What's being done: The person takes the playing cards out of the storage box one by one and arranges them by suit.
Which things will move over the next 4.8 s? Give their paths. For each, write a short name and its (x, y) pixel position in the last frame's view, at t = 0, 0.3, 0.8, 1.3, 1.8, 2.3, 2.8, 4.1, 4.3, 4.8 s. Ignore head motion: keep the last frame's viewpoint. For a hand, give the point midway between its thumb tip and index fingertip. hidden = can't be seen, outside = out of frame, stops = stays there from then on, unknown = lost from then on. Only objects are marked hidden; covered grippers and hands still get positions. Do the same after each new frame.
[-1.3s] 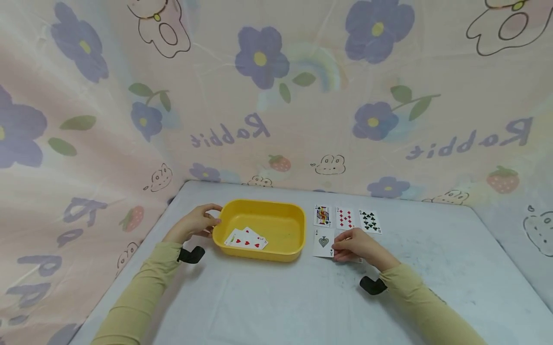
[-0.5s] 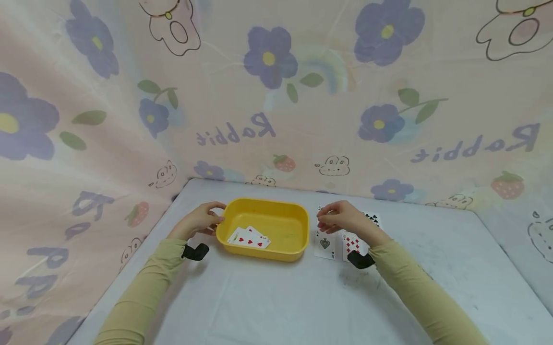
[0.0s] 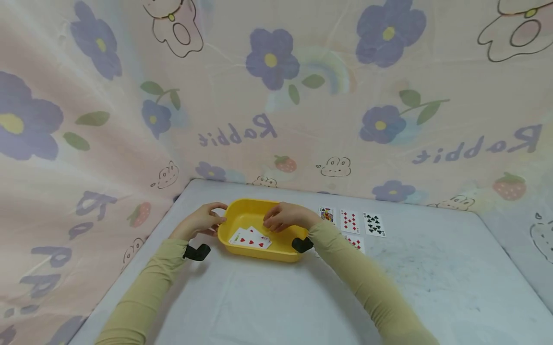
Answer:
three of hearts card: (251, 242) (251, 242) (249, 242) (263, 225) (270, 219) (277, 213) (327, 207) (400, 227) stops
right hand: (267, 224) (260, 227) (263, 236) (279, 225) (287, 224) (296, 218) (345, 216) (418, 239) stops

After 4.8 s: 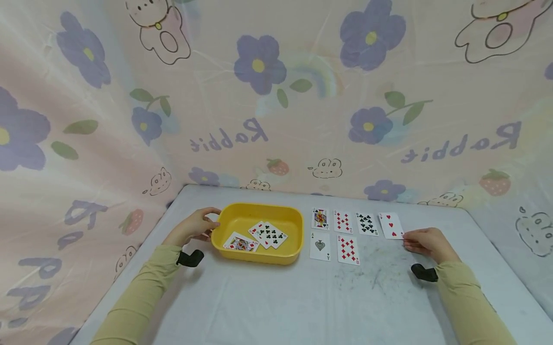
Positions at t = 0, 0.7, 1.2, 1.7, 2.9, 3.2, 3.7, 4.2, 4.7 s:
eight of clubs card: (271, 236) (271, 236) (271, 236) (271, 236) (247, 243) (249, 237) (277, 212) (318, 216) (361, 229)
right hand: (409, 238) (410, 238) (376, 202) (282, 211) (259, 241) (264, 236) (291, 220) (332, 224) (374, 239)

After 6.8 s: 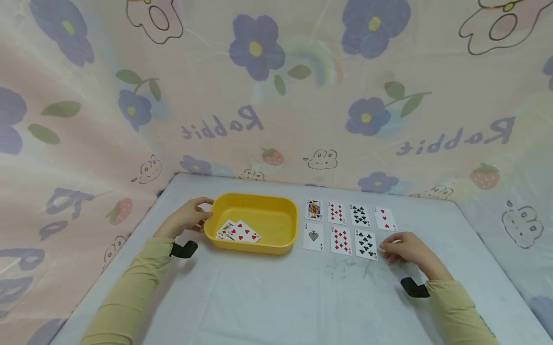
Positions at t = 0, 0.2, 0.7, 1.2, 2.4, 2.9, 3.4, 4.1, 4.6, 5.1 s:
six of hearts card: (245, 232) (245, 232) (245, 232) (245, 232) (251, 221) (285, 207) (357, 219) (395, 242) (396, 246) (395, 247)
right hand: (385, 249) (374, 232) (281, 203) (252, 214) (263, 220) (299, 212) (372, 226) (409, 253) (411, 257) unknown

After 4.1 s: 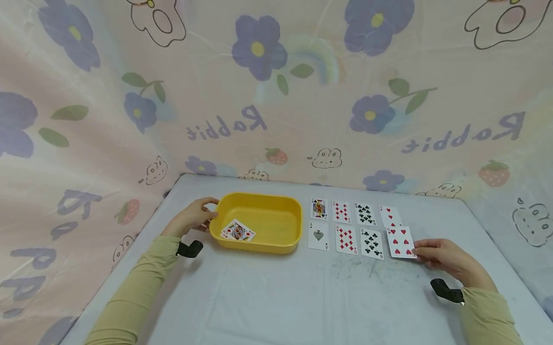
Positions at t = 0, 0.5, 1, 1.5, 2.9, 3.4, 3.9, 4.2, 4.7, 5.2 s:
queen of diamonds card: (238, 232) (238, 232) (238, 232) (238, 232) (236, 232) (244, 222) (250, 214) (252, 210) (280, 200) (327, 228)

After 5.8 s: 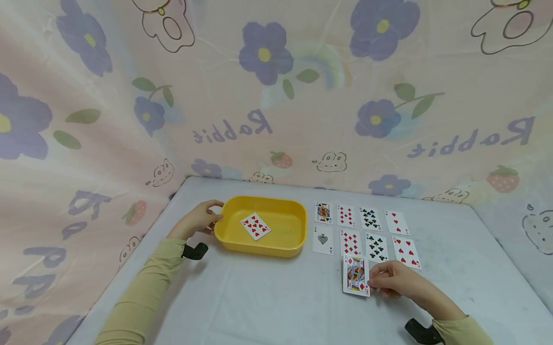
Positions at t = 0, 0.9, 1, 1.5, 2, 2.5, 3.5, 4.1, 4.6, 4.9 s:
nine of hearts card: (255, 226) (255, 226) (255, 226) (255, 226) (255, 226) (255, 226) (248, 232) (253, 235) (267, 235) (280, 218)
right hand: (371, 285) (371, 291) (371, 290) (371, 276) (303, 221) (264, 215) (250, 229) (254, 229) (265, 221) (283, 204)

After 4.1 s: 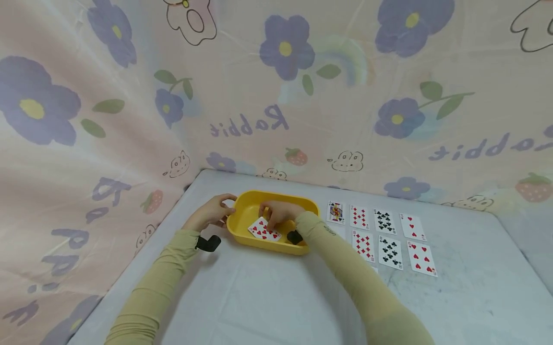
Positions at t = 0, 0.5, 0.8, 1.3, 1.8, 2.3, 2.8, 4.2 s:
nine of hearts card: (264, 231) (279, 232) (293, 215) (343, 227) (400, 257) (433, 296) stops
right hand: (266, 225) (277, 218) (296, 201) (353, 212) (412, 241) (444, 280) (443, 288) (449, 279)

